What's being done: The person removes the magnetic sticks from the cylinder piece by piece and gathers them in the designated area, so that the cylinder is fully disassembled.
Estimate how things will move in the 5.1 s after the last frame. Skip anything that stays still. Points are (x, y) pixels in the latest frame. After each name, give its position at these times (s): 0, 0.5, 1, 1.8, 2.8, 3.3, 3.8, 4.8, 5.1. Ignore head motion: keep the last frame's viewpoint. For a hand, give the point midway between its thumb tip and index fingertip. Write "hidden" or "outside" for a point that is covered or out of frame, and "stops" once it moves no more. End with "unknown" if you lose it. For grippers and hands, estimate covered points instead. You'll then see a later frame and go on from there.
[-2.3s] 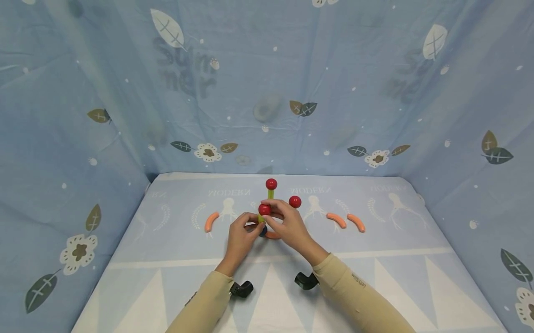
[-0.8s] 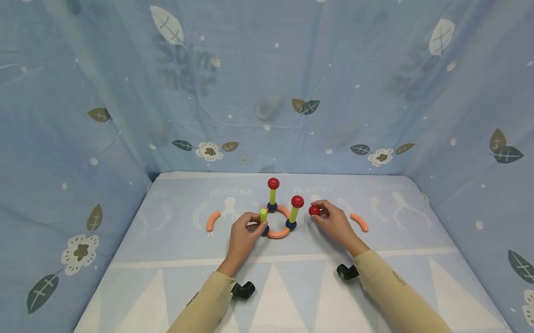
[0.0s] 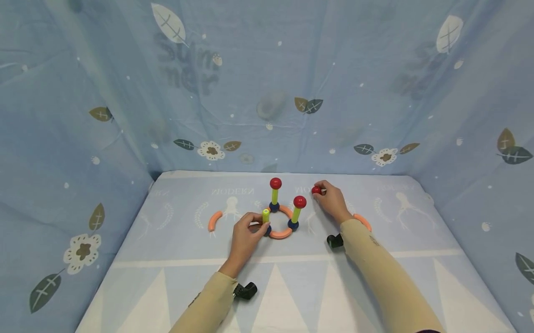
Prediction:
right hand: (313, 191) (315, 190) (315, 191) (316, 193) (319, 199) (313, 214) (300, 232) (270, 232) (268, 229)

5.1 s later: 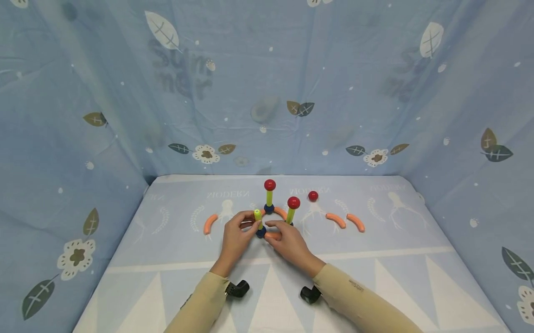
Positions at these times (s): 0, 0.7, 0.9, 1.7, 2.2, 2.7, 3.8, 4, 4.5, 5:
lime green magnetic stick: (259, 219) (258, 219) (258, 219) (256, 218) (255, 218) (255, 218) (246, 215) (241, 217) (231, 214) (225, 215)
left hand: (257, 218) (257, 218) (256, 218) (255, 218) (254, 217) (253, 217) (243, 213) (239, 213) (230, 212) (225, 212)

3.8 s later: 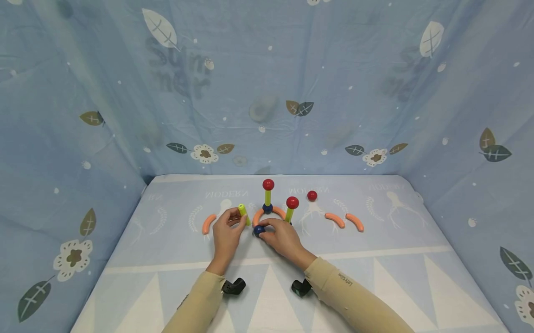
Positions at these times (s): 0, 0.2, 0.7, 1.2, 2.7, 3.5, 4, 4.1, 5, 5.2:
lime green magnetic stick: (244, 215) (240, 217) (230, 214) (224, 215) (223, 217) stops
left hand: (242, 213) (237, 213) (228, 212) (223, 212) (222, 215) (223, 214) (227, 212) (228, 211) (257, 218) (263, 220)
right hand: (257, 230) (257, 230) (257, 230) (257, 230) (257, 230) (259, 231) (262, 232) (263, 233) (292, 234) (297, 231)

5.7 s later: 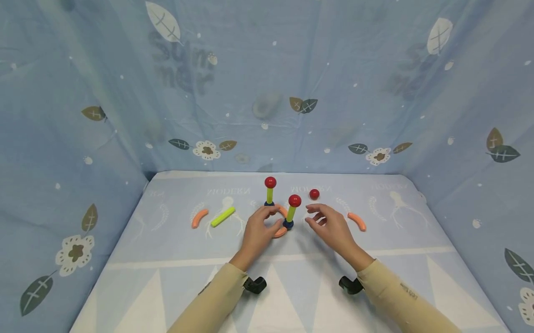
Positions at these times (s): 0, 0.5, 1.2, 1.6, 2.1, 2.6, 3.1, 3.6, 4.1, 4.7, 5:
left hand: (279, 215) (287, 212) stops
right hand: (304, 215) (294, 203) (292, 202) (292, 203) (294, 202) (300, 197) (300, 195) stops

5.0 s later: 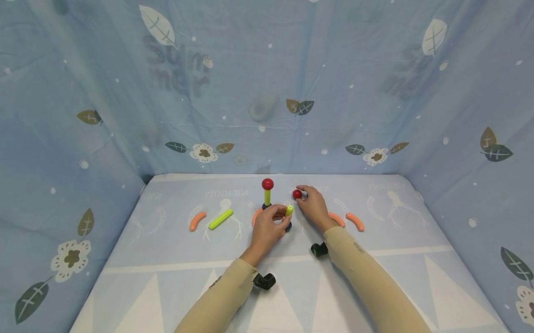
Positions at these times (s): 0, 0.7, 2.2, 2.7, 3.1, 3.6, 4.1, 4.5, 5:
lime green magnetic stick: (289, 213) (289, 213) (288, 213) (287, 213) (287, 212) (285, 211) (282, 211) (269, 213) (247, 216)
left hand: (288, 214) (288, 214) (287, 214) (286, 215) (285, 215) (284, 212) (281, 213) (267, 214) (245, 219)
right hand: (295, 194) (296, 201) (284, 224) stops

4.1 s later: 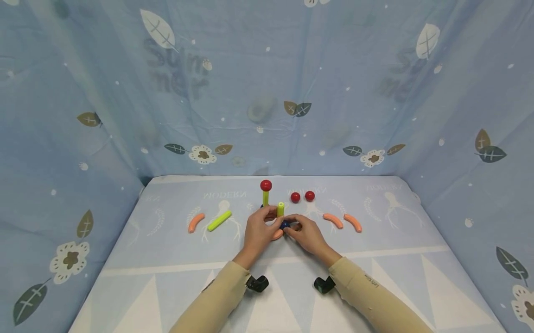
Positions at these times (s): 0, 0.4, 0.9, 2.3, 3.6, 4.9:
lime green magnetic stick: (280, 212) (268, 213) (246, 217) (225, 219) stops
left hand: (280, 214) (266, 214) (244, 220) (222, 220) (224, 216) (262, 195)
right hand: (282, 225) (282, 226) (281, 226) (281, 226) (284, 224) (271, 188)

